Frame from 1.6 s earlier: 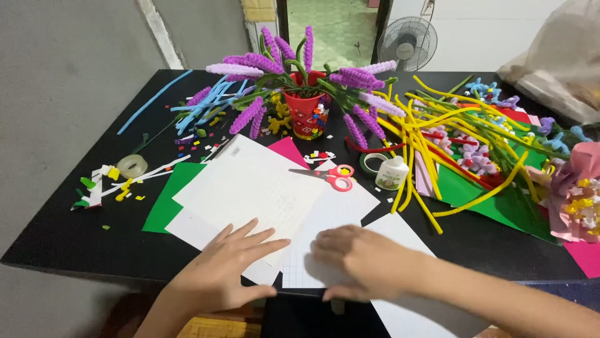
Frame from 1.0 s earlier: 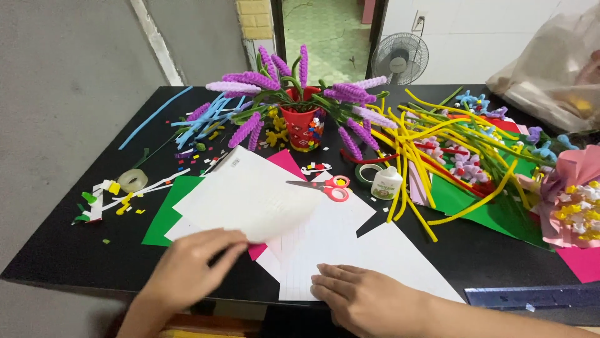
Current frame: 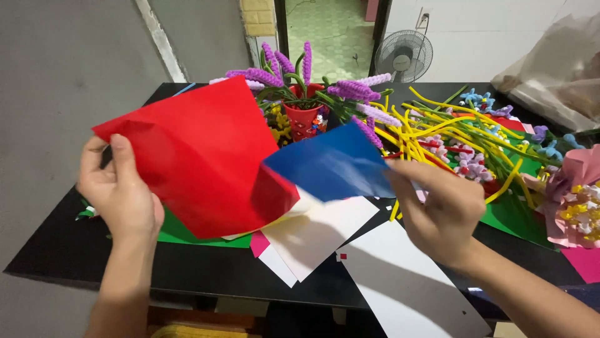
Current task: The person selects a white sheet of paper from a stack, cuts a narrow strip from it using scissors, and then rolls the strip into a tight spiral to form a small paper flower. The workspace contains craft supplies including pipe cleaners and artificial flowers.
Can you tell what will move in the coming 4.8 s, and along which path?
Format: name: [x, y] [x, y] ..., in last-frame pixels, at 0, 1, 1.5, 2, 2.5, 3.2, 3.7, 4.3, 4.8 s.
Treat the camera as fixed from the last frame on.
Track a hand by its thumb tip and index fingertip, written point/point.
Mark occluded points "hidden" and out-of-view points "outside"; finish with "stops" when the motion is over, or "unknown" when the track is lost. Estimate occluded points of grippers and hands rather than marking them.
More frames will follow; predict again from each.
red paper sheet with white back: [202, 157] [233, 212] [180, 208] stops
blue paper sheet with white grid back: [328, 164] [319, 205] [317, 203] [288, 261] stops
orange paper sheet with white back: [317, 230] [317, 230] [317, 230] [358, 224] [269, 205] [244, 225] [299, 230] [298, 196] [286, 197]
narrow white paper piece: [278, 266] [278, 266] [289, 239] [300, 211] [311, 182] [298, 208] [315, 160] [335, 150] [323, 150]
left hand: [116, 138]/[115, 140] [262, 244]/[288, 241] [295, 269]/[293, 260] [301, 256]/[301, 255] [277, 205]/[278, 177] [239, 197]/[238, 213] [251, 237]/[279, 251] [268, 227]/[274, 218] [269, 199]/[264, 167]
right hand: [393, 173]/[395, 167] [314, 278]/[307, 256] [311, 260]/[305, 259] [310, 268]/[302, 255] [322, 159]/[318, 171] [328, 166]/[319, 172] [325, 168]/[329, 180] [356, 144]/[322, 156] [310, 159]/[305, 167]

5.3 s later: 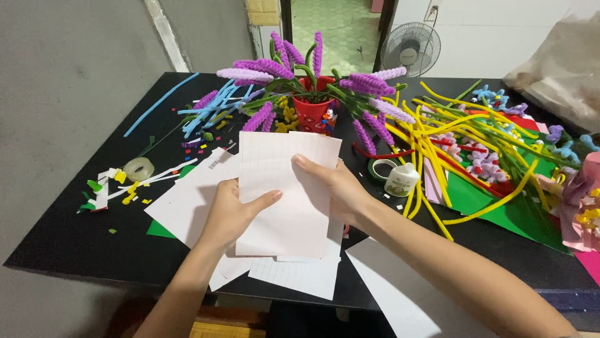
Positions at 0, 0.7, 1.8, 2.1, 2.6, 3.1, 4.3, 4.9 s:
orange paper sheet with white back: [284, 195] [286, 195] [286, 176] [277, 166] [283, 161] [281, 164] [284, 171] [260, 160]
narrow white paper piece: [319, 139] [320, 136] [333, 126] [335, 122] hidden hidden hidden hidden
left hand: [282, 194]/[277, 185] [286, 194]/[279, 184] [224, 201]/[255, 160] [267, 206]/[251, 184] [258, 185]/[266, 193] [276, 199]/[256, 178] [287, 210]/[267, 205] [264, 198]/[253, 196]
right hand: [291, 154]/[300, 152] [288, 144]/[299, 148] [289, 145]/[297, 147] [303, 144]/[297, 140] [303, 132]/[306, 132] [299, 136]/[304, 133] [300, 136]/[301, 132] [333, 172]/[329, 157]

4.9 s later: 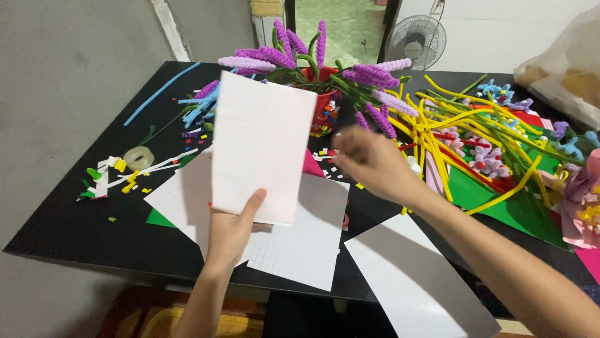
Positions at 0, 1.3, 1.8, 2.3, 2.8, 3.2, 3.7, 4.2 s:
orange paper sheet with white back: [261, 148] [268, 111] [299, 104] [305, 115] [310, 141] [328, 159] [309, 120] [274, 109]
red-handled scissors: [346, 222] [367, 173] [375, 162] [379, 161] [372, 163] [364, 168] [374, 165] [333, 190]
left hand: [264, 185]/[253, 184] [273, 153]/[260, 150] [306, 146]/[298, 135] [327, 164]/[310, 146] [327, 165]/[309, 148] [322, 195]/[296, 180] [303, 160]/[276, 149] [297, 143]/[278, 130]
right hand: [334, 161]/[330, 145] [402, 204]/[393, 200] [342, 172]/[354, 172] [339, 175]/[348, 162] [340, 171]/[345, 159] [344, 171]/[352, 171] [353, 158]/[359, 146] [318, 202]/[324, 205]

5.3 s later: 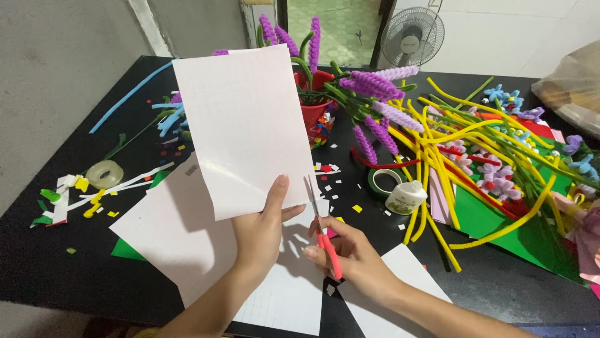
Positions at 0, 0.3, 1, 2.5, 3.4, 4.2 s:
orange paper sheet with white back: [246, 133] [245, 133] [250, 132] [269, 146] [272, 148] [284, 155]
red-handled scissors: [322, 233] [321, 232] [323, 233] [328, 231] [331, 229] [336, 223]
left hand: [283, 177]/[263, 158] [283, 178]/[264, 159] [286, 181]/[269, 162] [298, 190]/[287, 175] [302, 192]/[291, 177] [308, 195]/[296, 176]
right hand: [304, 250]/[311, 245] [304, 252]/[311, 246] [306, 250]/[312, 248] [312, 245]/[321, 251] [312, 245]/[323, 248] [318, 234]/[328, 244]

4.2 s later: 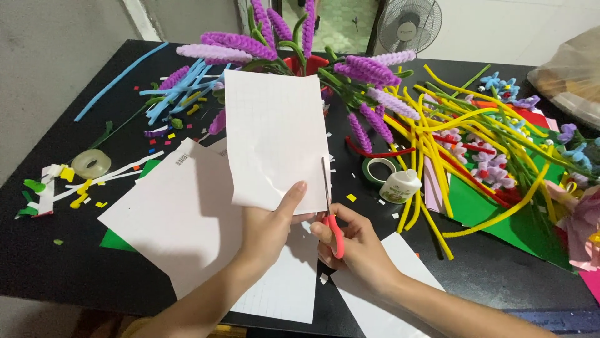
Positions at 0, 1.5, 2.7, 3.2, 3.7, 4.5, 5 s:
orange paper sheet with white back: [277, 143] [294, 149] [302, 157] [305, 160] [307, 160] [312, 166] [289, 180]
red-handled scissors: [331, 212] [341, 204] [350, 198] [352, 194] [353, 195] [360, 189] [352, 201]
left hand: [302, 184]/[290, 165] [316, 193]/[307, 185] [324, 199]/[318, 187] [326, 203]/[325, 193] [325, 206]/[326, 198] [333, 207]/[327, 199] [260, 160]/[266, 151]
right hand: [312, 224]/[323, 234] [320, 213]/[335, 224] [329, 203]/[341, 218] [334, 195]/[350, 214] [334, 194]/[355, 216] [336, 189]/[361, 210] [325, 222]/[350, 226]

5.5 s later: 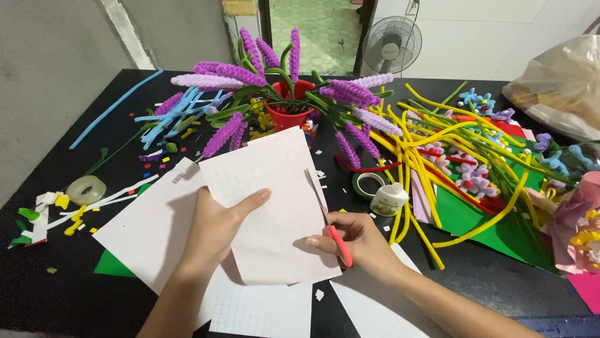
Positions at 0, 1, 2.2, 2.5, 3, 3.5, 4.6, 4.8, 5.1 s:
orange paper sheet with white back: [272, 208] [275, 213] [287, 226] [288, 225] [293, 232] [295, 235] [285, 255] [285, 268] [285, 268]
red-handled scissors: [329, 223] [330, 227] [337, 220] [336, 220] [342, 216] [344, 213] [324, 231] [324, 229] [328, 218]
thin white paper strip: hidden hidden hidden hidden hidden hidden [364, 197] [349, 196] [362, 182]
left hand: [268, 192]/[254, 171] [270, 195]/[256, 173] [285, 206]/[270, 179] [285, 206]/[272, 178] [305, 214]/[278, 195] [309, 216]/[285, 196] [285, 189]/[281, 165] [327, 200]/[321, 187] [341, 199]/[335, 202]
right hand: [309, 241]/[323, 246] [308, 243]/[317, 249] [313, 232]/[313, 233] [313, 232]/[314, 236] [313, 220]/[319, 228] [317, 221]/[324, 229] [343, 242]/[339, 257] [334, 236]/[326, 233] [327, 242]/[312, 235]

